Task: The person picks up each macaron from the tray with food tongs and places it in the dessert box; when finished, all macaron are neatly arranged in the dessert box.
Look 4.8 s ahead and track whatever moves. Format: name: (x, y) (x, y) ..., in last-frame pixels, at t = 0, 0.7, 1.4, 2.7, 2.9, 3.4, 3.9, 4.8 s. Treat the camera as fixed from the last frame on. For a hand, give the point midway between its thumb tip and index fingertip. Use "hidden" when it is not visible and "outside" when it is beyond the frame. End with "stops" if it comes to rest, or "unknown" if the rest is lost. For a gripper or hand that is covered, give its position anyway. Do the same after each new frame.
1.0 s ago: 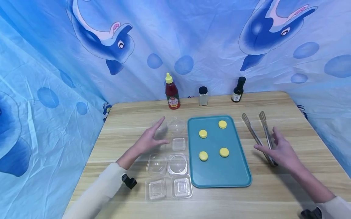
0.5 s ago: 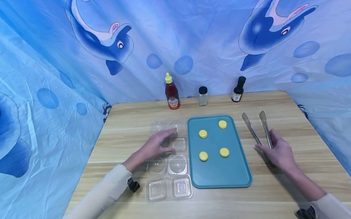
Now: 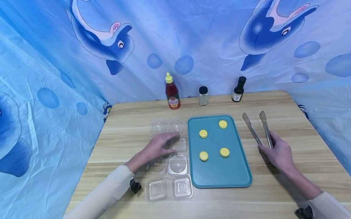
metal food tongs: (262, 137) (252, 132) (240, 137) (242, 136) (241, 136) (237, 133) (217, 139) (199, 145)
yellow macaron: (223, 124) (223, 124) (223, 124) (223, 124) (223, 124) (217, 122) (194, 131) (178, 142)
right hand: (264, 139) (256, 137) (245, 144) (248, 142) (249, 142) (244, 140) (223, 145) (204, 148)

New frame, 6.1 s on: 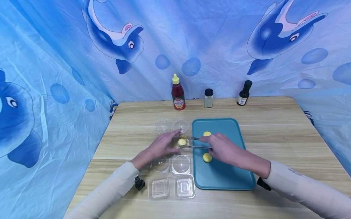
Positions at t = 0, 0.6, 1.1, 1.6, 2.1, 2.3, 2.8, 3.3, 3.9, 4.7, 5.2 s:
metal food tongs: (201, 144) (202, 143) (209, 141) (223, 137) (227, 138) (228, 139) (228, 139) (228, 139) (229, 139) (214, 132) (190, 135)
yellow macaron: (207, 134) (207, 134) (207, 134) (207, 134) (207, 134) (207, 134) (207, 134) (207, 134) (208, 134) (193, 130) (169, 135)
left hand: (178, 142) (178, 142) (178, 142) (178, 144) (171, 141) (166, 139) (158, 140) stops
right hand: (203, 145) (204, 145) (212, 143) (228, 139) (231, 141) (232, 141) (234, 143) (235, 143) (235, 142) (220, 135) (193, 137)

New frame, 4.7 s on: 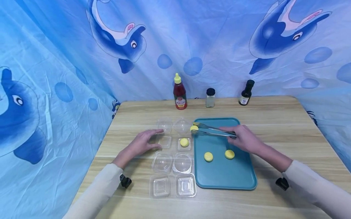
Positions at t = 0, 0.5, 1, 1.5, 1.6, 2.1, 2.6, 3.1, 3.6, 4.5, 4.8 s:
metal food tongs: (216, 131) (191, 134) (182, 136) (180, 135) stops
yellow macaron: (194, 129) (170, 134) (163, 137) (164, 137) (164, 137) (166, 139) (166, 140) (164, 140) stops
right hand: (221, 134) (194, 136) (184, 137) (181, 137) stops

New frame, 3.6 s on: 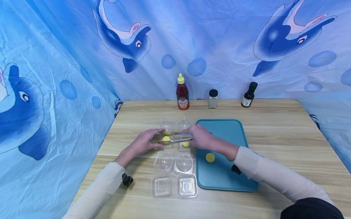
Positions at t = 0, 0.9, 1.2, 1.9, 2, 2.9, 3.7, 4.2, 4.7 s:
metal food tongs: (182, 137) (181, 136) (181, 136) (182, 136) (182, 136) (187, 134) (227, 144) (243, 151) (251, 157)
right hand: (182, 138) (182, 139) (182, 138) (183, 139) (183, 138) (189, 135) (234, 147) (250, 156) (258, 160)

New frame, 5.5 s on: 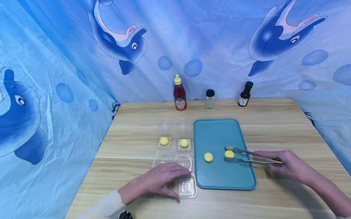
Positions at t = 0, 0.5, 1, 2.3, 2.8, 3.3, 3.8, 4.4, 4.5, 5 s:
metal food tongs: (253, 158) (254, 158) (249, 158) (210, 181) (208, 180) (207, 180) (206, 181) (207, 181) (207, 181) (219, 178)
yellow macaron: (229, 155) (229, 155) (223, 156) (187, 185) stops
right hand: (261, 161) (261, 162) (255, 162) (217, 182) (215, 180) (214, 181) (212, 182) (213, 180) (215, 180) (225, 179)

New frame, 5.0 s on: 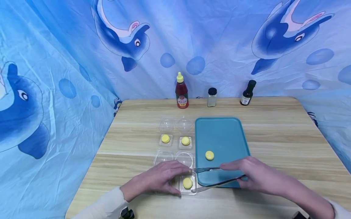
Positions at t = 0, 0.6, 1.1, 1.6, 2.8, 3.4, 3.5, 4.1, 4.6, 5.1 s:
metal food tongs: (220, 176) (229, 159) (231, 156) (232, 156) (233, 156) (227, 156) (223, 157) (195, 171) (183, 174) (181, 174)
yellow macaron: (210, 155) (210, 155) (210, 155) (210, 155) (209, 156) (201, 157) (198, 158) (172, 177) (162, 181) (161, 181)
left hand: (183, 185) (181, 183) (167, 181) (160, 186) stops
right hand: (226, 176) (236, 161) (238, 158) (239, 158) (240, 159) (233, 159) (230, 160) (201, 171) (188, 173) (186, 172)

